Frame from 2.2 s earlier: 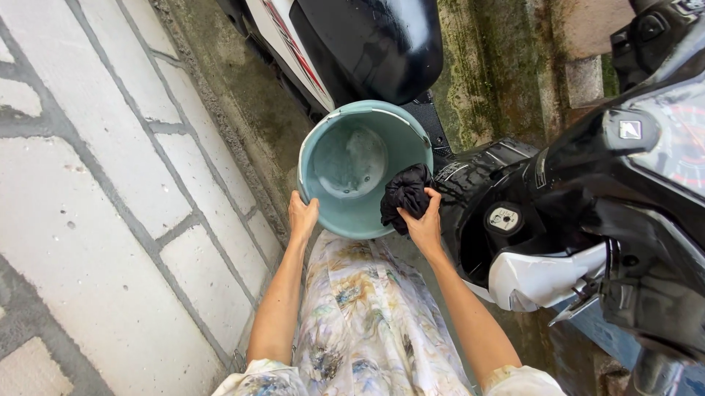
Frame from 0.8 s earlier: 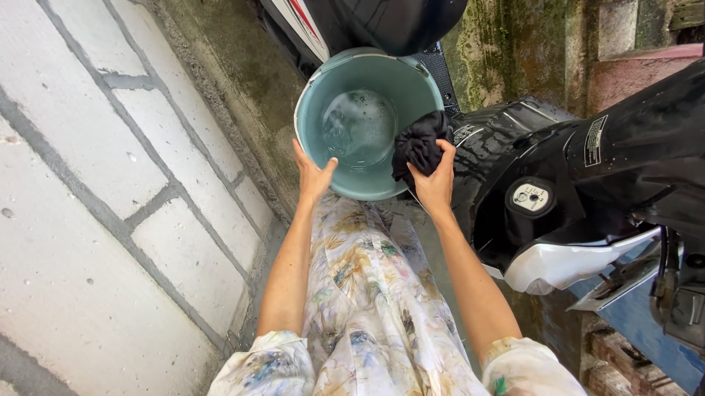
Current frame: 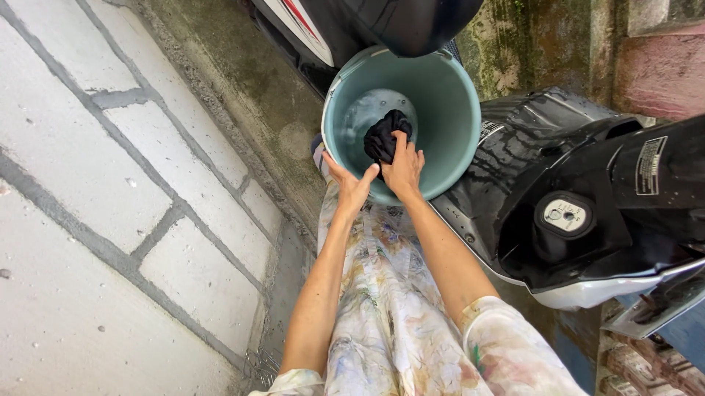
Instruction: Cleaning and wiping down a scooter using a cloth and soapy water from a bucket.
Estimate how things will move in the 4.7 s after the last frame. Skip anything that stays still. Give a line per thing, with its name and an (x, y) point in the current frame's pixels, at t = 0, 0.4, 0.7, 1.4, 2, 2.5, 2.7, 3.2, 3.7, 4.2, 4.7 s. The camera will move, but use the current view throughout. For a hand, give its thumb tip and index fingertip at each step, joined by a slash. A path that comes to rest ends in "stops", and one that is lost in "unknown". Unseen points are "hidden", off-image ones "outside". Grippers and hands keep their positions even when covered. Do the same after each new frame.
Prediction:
teal plastic bucket: (401, 124) (400, 124) (394, 138) stops
black cloth: (387, 135) (394, 123) (389, 110) (412, 129) (505, 211) outside (690, 336) (635, 347) (607, 335) (572, 317) (589, 332)
left hand: (375, 165)/(322, 152) (353, 154)/(312, 128) (358, 153)/(326, 116) (371, 169)/(350, 127) (412, 211)/(402, 162) (473, 264)/(483, 213) (492, 278)/(506, 228) (563, 340)/(591, 303) (570, 344)/(594, 317) (583, 374)/(615, 349) (585, 365)/(598, 348)
right hand: (382, 159)/(394, 132) (395, 149)/(400, 118) (392, 137)/(390, 105) (410, 145)/(425, 120) (499, 246)/(533, 216) (674, 361)/outside (652, 366)/outside (626, 376)/(663, 370) (573, 344)/(648, 348) (574, 338)/(598, 330) (577, 352)/(568, 358)

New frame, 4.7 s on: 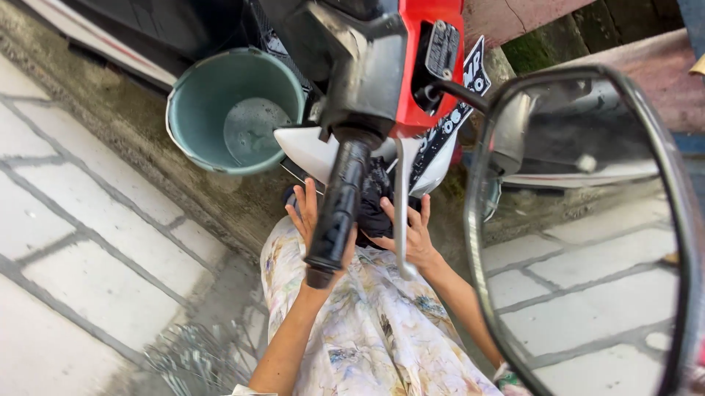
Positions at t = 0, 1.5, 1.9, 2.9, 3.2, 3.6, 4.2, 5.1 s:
black cloth: (377, 204) (429, 198) (436, 190) (476, 150) (449, 173) (451, 179) (408, 203) (472, 168)
left hand: (354, 221)/(329, 190) (389, 277)/(364, 257) (408, 276)/(386, 253) (450, 262)/(426, 243) (448, 263)/(424, 247) (445, 277)/(420, 263) (435, 279)/(410, 264) (446, 263)/(425, 245)
right hand: (379, 227)/(365, 231) (416, 231)/(410, 216) (437, 222)/(420, 202) (476, 174)/(468, 148) (444, 208)/(435, 187) (422, 228)/(433, 198) (414, 228)/(397, 227) (451, 186)/(467, 165)

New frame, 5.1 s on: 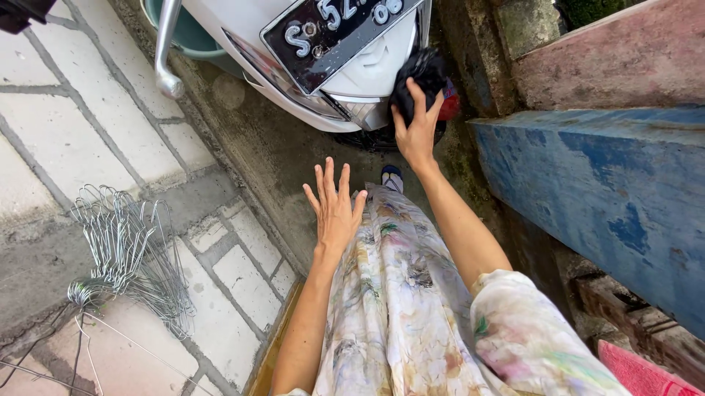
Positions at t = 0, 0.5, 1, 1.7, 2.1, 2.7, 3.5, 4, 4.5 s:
black cloth: (420, 86) (466, 119) (478, 125) (465, 104) (449, 56) (447, 69) (426, 109) (421, 112) (419, 111)
left hand: (363, 192)/(345, 164) (380, 138)/(388, 102) (367, 120)/(390, 100) (379, 131)/(392, 102) (391, 143)/(376, 110) (375, 154)/(365, 116) (375, 158)/(361, 122) stops
right hand: (394, 107)/(411, 78) (452, 125)/(470, 105) (463, 135)/(481, 114) (450, 118)/(467, 94) (435, 81)/(436, 46) (440, 96)/(427, 67) (420, 129)/(418, 103) (411, 132)/(409, 105) (412, 134)/(409, 108)

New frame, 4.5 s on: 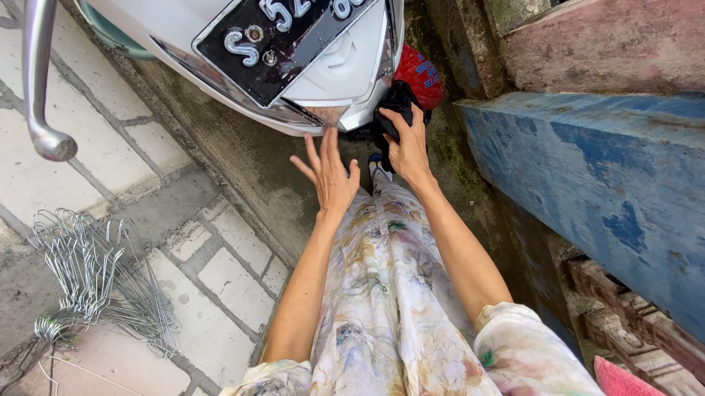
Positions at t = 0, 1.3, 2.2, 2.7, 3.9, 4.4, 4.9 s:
black cloth: (394, 112) (189, 106) (215, 85) (250, 85) (162, 105) (160, 67) (161, 31)
left hand: (352, 161)/(330, 128) (221, 204)/(202, 189) (218, 207)/(200, 193) (227, 203)/(212, 193) (222, 195)/(196, 181) (195, 170)/(170, 153) (189, 191)/(170, 175)
right hand: (389, 136)/(383, 109) (206, 137)/(174, 128) (226, 117)/(212, 111) (269, 110)/(264, 114) (210, 145)/(160, 140) (193, 114)/(141, 78) (179, 70)/(133, 11)

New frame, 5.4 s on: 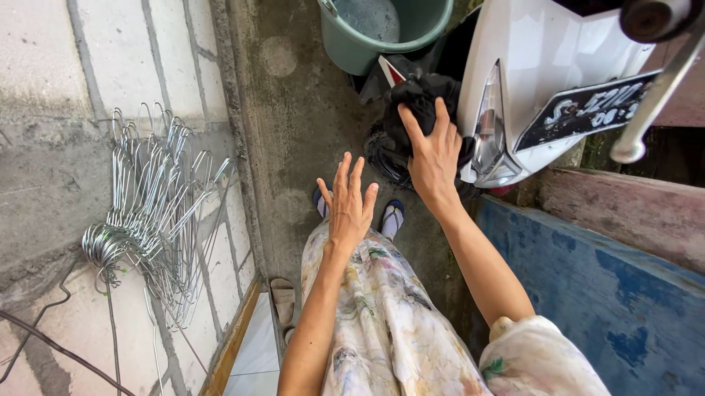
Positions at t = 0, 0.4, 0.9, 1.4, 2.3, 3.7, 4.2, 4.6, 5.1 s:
black cloth: (425, 112) (480, 183) (621, 243) (644, 245) (665, 70) (614, 161) (696, 89) (621, 120) (646, 63)
left hand: (374, 185)/(360, 159) (416, 201)/(406, 172) (519, 248)/(518, 216) (553, 262)/(556, 231) (556, 195)/(557, 156) (580, 201)/(609, 168) (617, 166)/(647, 129) (603, 165)/(628, 130) (595, 158)/(621, 124)
right hand: (421, 148)/(403, 106) (471, 222)/(489, 181) (587, 254)/(636, 234) (611, 259)/(663, 240) (593, 79)/(619, 49) (573, 164)/(626, 153) (665, 111)/outside (637, 118)/(606, 99) (665, 78)/(608, 63)

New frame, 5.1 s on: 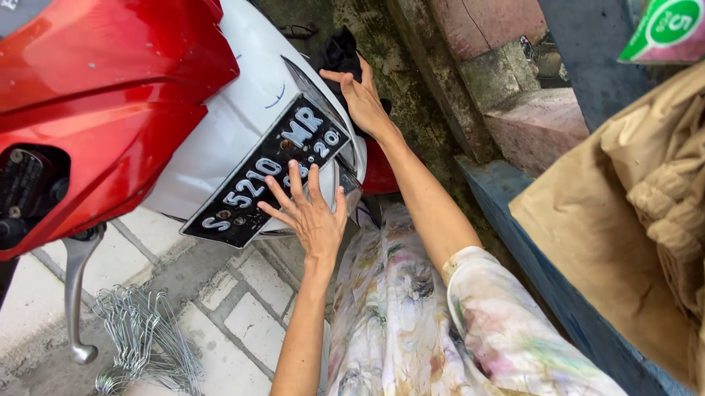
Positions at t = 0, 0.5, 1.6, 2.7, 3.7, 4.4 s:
black cloth: (343, 61) (341, 56) (373, 103) (382, 144) (381, 126) (387, 158)
left hand: (339, 190)/(312, 165) (345, 171)/(316, 146) (347, 169)/(315, 142) (371, 237)/(353, 213) (375, 233)/(359, 210) (373, 235)/(356, 216)
right hand: (350, 76)/(326, 74) (350, 55)/(329, 65) (367, 129)/(359, 123) (381, 145)/(368, 138) (368, 128)/(360, 128) (369, 186)/(361, 183)

